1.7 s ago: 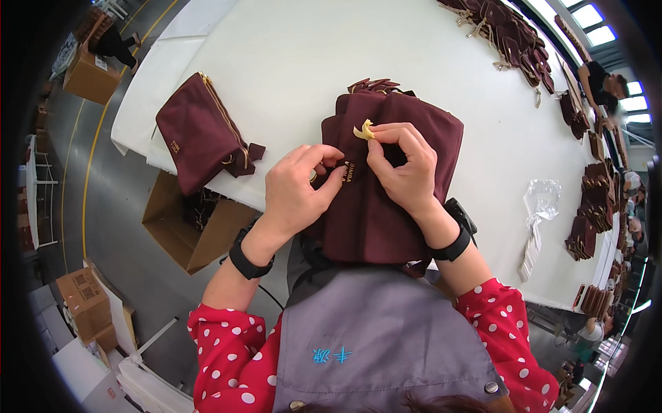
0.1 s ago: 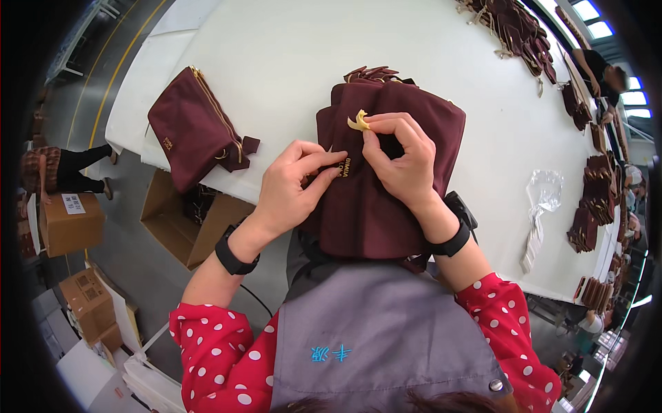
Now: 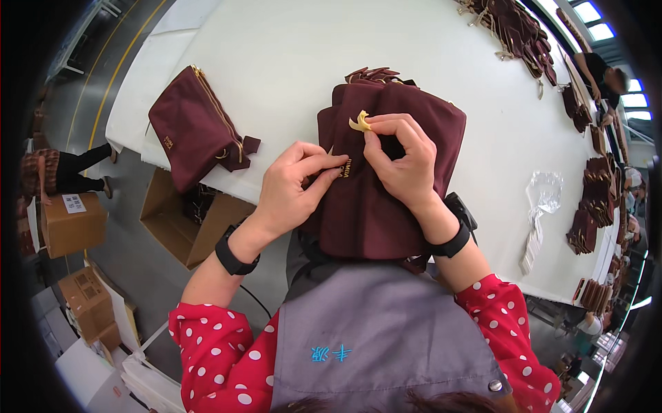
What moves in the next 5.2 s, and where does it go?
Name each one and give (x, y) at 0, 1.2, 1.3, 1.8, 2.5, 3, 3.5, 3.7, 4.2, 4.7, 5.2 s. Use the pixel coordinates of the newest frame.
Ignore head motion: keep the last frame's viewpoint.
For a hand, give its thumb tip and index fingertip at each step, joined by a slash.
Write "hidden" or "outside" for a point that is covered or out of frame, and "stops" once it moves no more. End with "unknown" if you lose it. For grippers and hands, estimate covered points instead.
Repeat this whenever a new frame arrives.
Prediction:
wad of yellow tape: (360, 122) (373, 119) (372, 118) (374, 116) (456, 149) (506, 149) (377, 131) (348, 139) (352, 151) (407, 132) (370, 156)
maroon zip pouch: (391, 170) (391, 172) (391, 172) (391, 172) (394, 170) (321, 110) (186, 124) (180, 129) stops
maroon zip pouch: hidden hidden hidden hidden hidden hidden (365, 178) (367, 175) (377, 166) (386, 171) (394, 175)
left hand: (335, 172)/(341, 159) (244, 215)/(253, 218) (244, 219)/(252, 221) (247, 243)/(247, 245) (356, 202)/(335, 196) (266, 155)/(254, 103) (156, 146)/(134, 143) (320, 189)/(310, 171) (347, 198)/(344, 175) (357, 200)/(363, 175) (370, 212)/(364, 180)
right hand: (370, 132)/(374, 129) (379, 130)/(381, 126) (380, 129)/(382, 126) (382, 127)/(383, 125) (462, 160)/(454, 157) (510, 168)/(501, 157) (387, 142)/(385, 133) (362, 147)/(359, 143) (363, 166)/(364, 166) (415, 144)/(420, 144) (382, 165)/(383, 162)

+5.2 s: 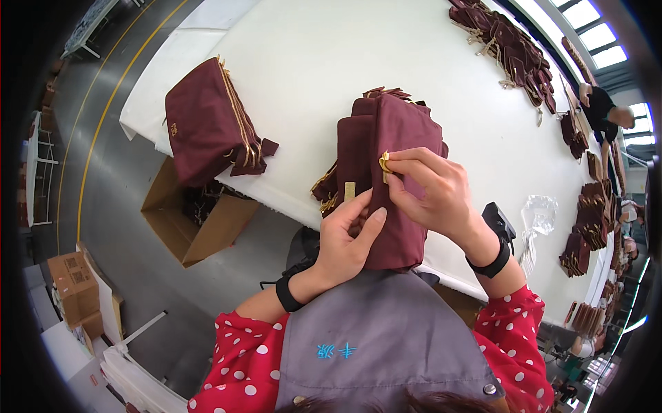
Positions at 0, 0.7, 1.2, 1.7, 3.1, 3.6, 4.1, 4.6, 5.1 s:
wad of yellow tape: (385, 162) (426, 134) (351, 182) (357, 184) (439, 159) (382, 152) (369, 165) (439, 127) (437, 141)
maroon zip pouch: (405, 181) (401, 185) (400, 187) (400, 187) (191, 122) stops
maroon zip pouch: hidden hidden hidden hidden (387, 174) (392, 170) (396, 167) (401, 174) (417, 187)
left hand: (381, 214)/(376, 186) (383, 217)/(379, 192) (351, 214)/(341, 206) (357, 206)/(351, 202) (175, 134)/(171, 130) (362, 192)/(352, 183) (370, 189)/(365, 184) (371, 192)/(370, 185) (397, 214)/(392, 203)
right hand: (395, 171)/(396, 168) (435, 141)/(434, 139) (364, 190)/(366, 188) (372, 190)/(370, 187) (448, 171)/(439, 163) (390, 160)/(391, 157) (380, 179)/(375, 170) (441, 135)/(442, 136) (441, 150)/(439, 145)

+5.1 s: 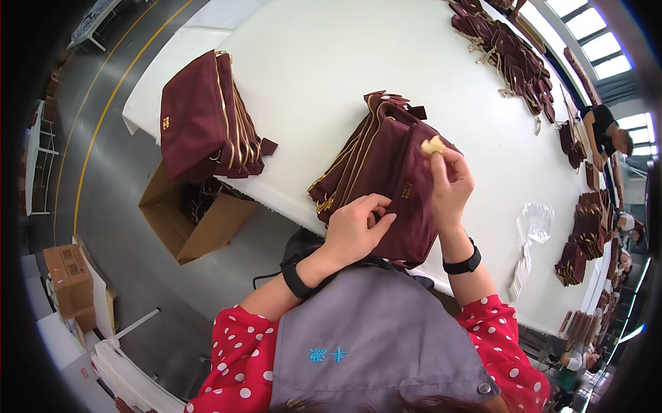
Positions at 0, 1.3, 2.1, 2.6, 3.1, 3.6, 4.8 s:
wad of yellow tape: (431, 146) (407, 83) (441, 152) (454, 182) (465, 210) (460, 203) (459, 188)
maroon zip pouch: (412, 191) (183, 110) stops
stack of maroon zip pouches: (354, 170) (385, 181) (384, 182) (418, 204) (421, 200) (422, 195) hidden
left hand: (391, 218)/(386, 207) (358, 259)/(349, 200) (324, 195)/(306, 154) (415, 158)/(429, 121) (411, 168)/(393, 135) (398, 164)/(391, 135) (408, 213)/(407, 199)
right hand: (435, 155)/(434, 150) (408, 85)/(404, 95) (440, 155)/(429, 155) (423, 278)/(420, 270) (465, 214)/(459, 205) (461, 204)/(455, 197) (461, 198)/(465, 196)

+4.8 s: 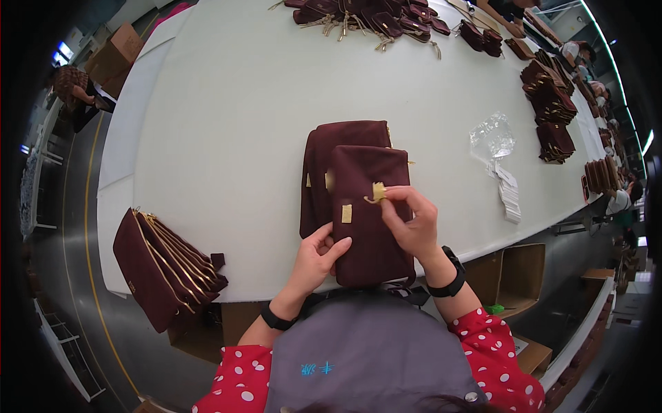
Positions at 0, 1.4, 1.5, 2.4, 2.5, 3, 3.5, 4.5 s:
wad of yellow tape: (378, 192) (327, 164) (326, 177) (330, 181) (329, 182) (330, 182) (327, 180) (426, 163)
maroon zip pouch: (372, 215) (377, 195) (377, 195) (377, 195) (377, 195) (377, 195) (377, 195) (382, 194)
left hand: (349, 242)/(346, 225) (336, 212)/(322, 204) (335, 213)/(322, 208) (337, 215)/(329, 215) (336, 215)/(329, 215) (337, 216)/(329, 217) (336, 215)/(329, 217) (367, 219)/(349, 215)
right hand: (385, 199)/(387, 195) (335, 171)/(340, 171) (335, 182)/(339, 180) (341, 187)/(344, 186) (341, 188)/(345, 186) (343, 186)/(346, 184) (339, 184)/(338, 182) (434, 169)/(423, 163)

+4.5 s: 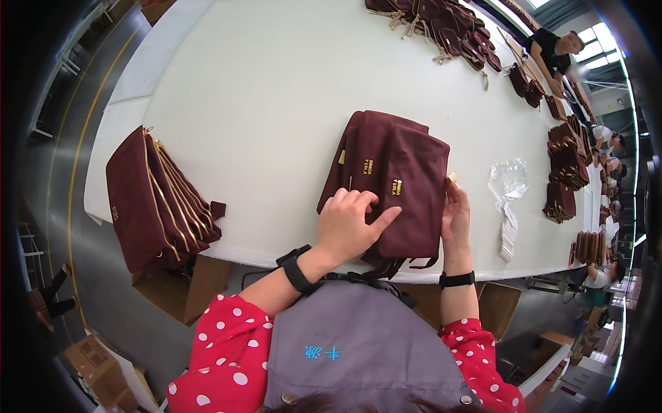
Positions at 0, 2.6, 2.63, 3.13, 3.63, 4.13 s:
wad of yellow tape: (452, 178) (364, 180) (364, 180) (420, 152) (399, 161) (395, 164)
maroon zip pouch: (414, 193) (120, 202) stops
maroon zip pouch: hidden (384, 182) (384, 183) (403, 177) stops
left hand: (391, 212)/(373, 203) (361, 198)/(357, 187) (361, 198)/(357, 186) (365, 189)/(363, 178) (375, 169)/(371, 166) (363, 162)/(370, 164)
right hand: (459, 186)/(449, 177) (371, 190)/(369, 184) (371, 190)/(369, 185) (419, 157)/(417, 159) (402, 166)/(401, 167) (398, 168)/(396, 170)

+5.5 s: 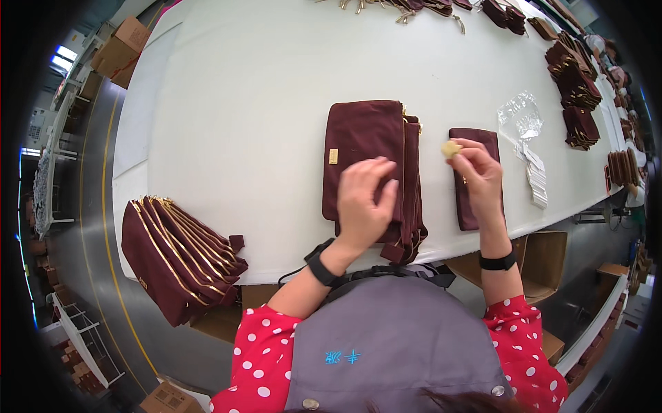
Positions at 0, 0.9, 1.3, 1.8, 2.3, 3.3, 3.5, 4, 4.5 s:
wad of yellow tape: (450, 149) (348, 147) (405, 107) (415, 131) (385, 160) (352, 176) (359, 174) (444, 142) (412, 165)
maroon zip pouch: (364, 157) (368, 164) (396, 168) (394, 170) (395, 170) (400, 177) (400, 177) (402, 181) (380, 179)
left hand: (391, 183)/(384, 158) (348, 186)/(349, 169) (377, 194)/(370, 179) (369, 197)/(365, 184) (372, 197)/(365, 182) (353, 192)/(351, 189) (358, 192)/(358, 187) (347, 195)/(342, 186) (364, 200)/(339, 173)
right hand: (455, 154)/(450, 153) (360, 151)/(358, 149) (416, 111)/(414, 110) (423, 134)/(419, 134) (399, 161)/(399, 161) (364, 182)/(364, 181) (367, 183)/(366, 181) (450, 147)/(442, 142) (421, 170)/(413, 161)

